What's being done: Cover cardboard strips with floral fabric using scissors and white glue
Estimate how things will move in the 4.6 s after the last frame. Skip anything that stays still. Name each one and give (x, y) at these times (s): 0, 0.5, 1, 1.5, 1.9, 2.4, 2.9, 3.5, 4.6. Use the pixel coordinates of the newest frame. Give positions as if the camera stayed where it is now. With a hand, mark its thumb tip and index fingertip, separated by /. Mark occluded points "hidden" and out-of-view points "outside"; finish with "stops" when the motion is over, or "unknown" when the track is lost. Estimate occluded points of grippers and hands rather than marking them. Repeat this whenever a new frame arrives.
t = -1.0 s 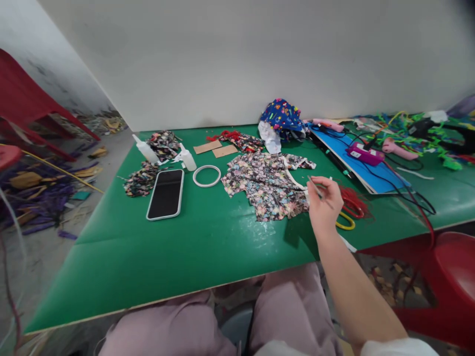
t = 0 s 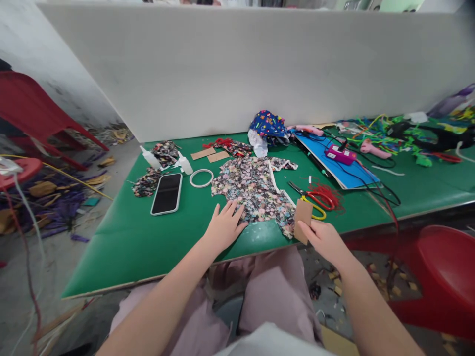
brown cardboard strip: (302, 220) (295, 196) (261, 191) (242, 203) (250, 188) (238, 207) (240, 204) (239, 197) (242, 209)
large floral fabric piece: (251, 189) (255, 188) (239, 192) (239, 192) (239, 192) (239, 192) (239, 192) (239, 192) (242, 184)
left hand: (246, 224)/(245, 207) (258, 206)/(259, 194) (209, 196)/(208, 183) (212, 201)/(221, 198) (215, 202)/(222, 199) (210, 201)/(219, 199) (221, 203)/(227, 196) (213, 202)/(218, 195) (216, 206)/(226, 203)
right hand: (301, 223)/(305, 236) (295, 198)/(290, 193) (262, 193)/(263, 194) (241, 202)/(243, 198) (251, 190)/(252, 191) (239, 201)/(243, 207) (243, 199)/(244, 202) (241, 194)/(243, 195) (242, 205)/(246, 206)

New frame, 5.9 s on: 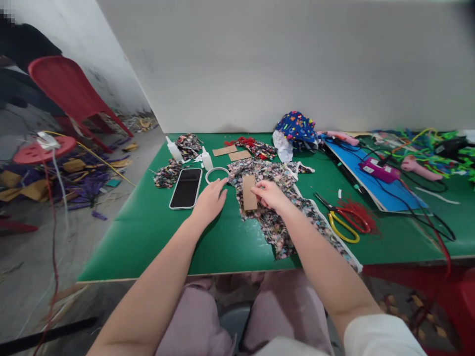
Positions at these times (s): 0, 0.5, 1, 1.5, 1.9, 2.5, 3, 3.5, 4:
brown cardboard strip: (249, 193) (246, 199) stops
left hand: (228, 192)/(230, 180) (224, 191)/(228, 181) (227, 193)/(231, 187) (235, 202)/(241, 198) (231, 204)/(240, 201) (230, 204)/(240, 201) (229, 204)/(240, 201) (232, 204)/(240, 202) (235, 202)/(242, 196)
right hand: (253, 188)/(256, 191) (247, 196)/(251, 199) stops

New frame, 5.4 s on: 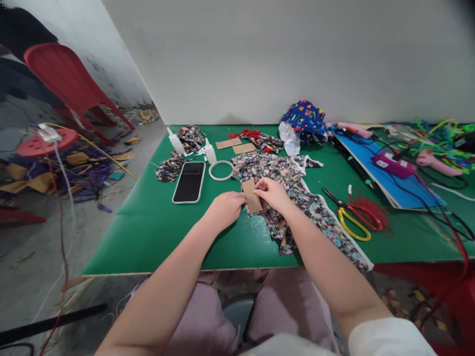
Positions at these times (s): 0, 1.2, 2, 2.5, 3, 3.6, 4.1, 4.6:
left hand: (239, 204)/(247, 203) (238, 198)/(245, 192) (237, 193)/(242, 192) (246, 196)/(244, 185) (249, 205)/(246, 185) (249, 209)/(245, 185) (256, 205)/(257, 201) (260, 211)/(256, 209)
right hand: (255, 191)/(257, 189) (255, 190)/(256, 186) (255, 191)/(256, 181) (256, 192)/(256, 182) (256, 193)/(256, 186) (256, 195)/(256, 189) (256, 195)/(254, 190) (343, 206)/(345, 202)

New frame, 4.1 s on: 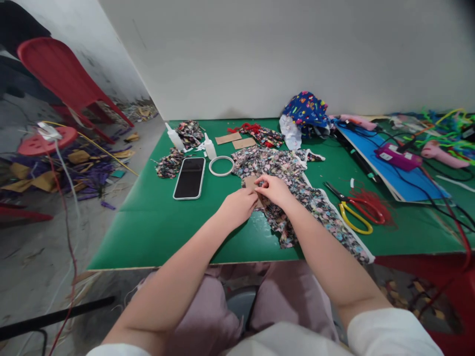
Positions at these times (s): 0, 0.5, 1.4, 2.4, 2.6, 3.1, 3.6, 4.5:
scissors with red and yellow handles: (350, 206) (351, 208) (268, 262) (232, 238) (231, 234) (231, 229) (232, 226) (239, 215)
left hand: (257, 200)/(258, 196) (261, 206)/(257, 204) (251, 203)/(255, 205) (245, 201)/(256, 203) (244, 201)/(256, 201) (241, 201)/(256, 200) (241, 203)/(255, 200) (244, 203)/(255, 201)
right hand: (256, 190)/(255, 185) (345, 200)/(347, 196) (274, 257)/(261, 269) (234, 227)/(232, 235) (233, 226)/(231, 230) (230, 225)/(230, 224) (241, 215)/(230, 221) (241, 212)/(235, 213)

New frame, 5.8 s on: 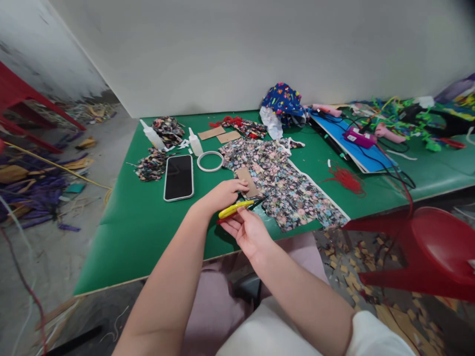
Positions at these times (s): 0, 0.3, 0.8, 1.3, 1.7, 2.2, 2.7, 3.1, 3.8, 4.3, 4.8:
scissors with red and yellow handles: (240, 207) (244, 212) (245, 211) (267, 233) (307, 240) (302, 214) (299, 213) (324, 215) (294, 214) (289, 216) (290, 218)
left hand: (234, 194)/(250, 191) (233, 194)/(250, 191) (233, 194)/(250, 191) (242, 193)/(252, 193) (257, 200)/(256, 192) (261, 215)/(263, 198) (257, 210)/(258, 197) (257, 208)/(259, 197) (254, 202)/(253, 195) stops
right hand: (238, 207)/(237, 206) (242, 205)/(238, 211) (251, 198)/(238, 209) (267, 215)/(258, 229) (307, 239)/(294, 240) (300, 205)/(297, 225) (293, 208)/(297, 225) (317, 213)/(315, 226) (295, 206)/(290, 227) (288, 212)/(281, 227) (285, 215)/(285, 229)

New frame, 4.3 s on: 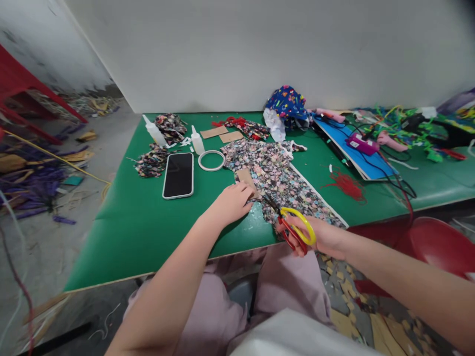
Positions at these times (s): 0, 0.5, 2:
left hand: (253, 203)/(253, 198) (255, 202)/(255, 198) (268, 215)/(265, 201)

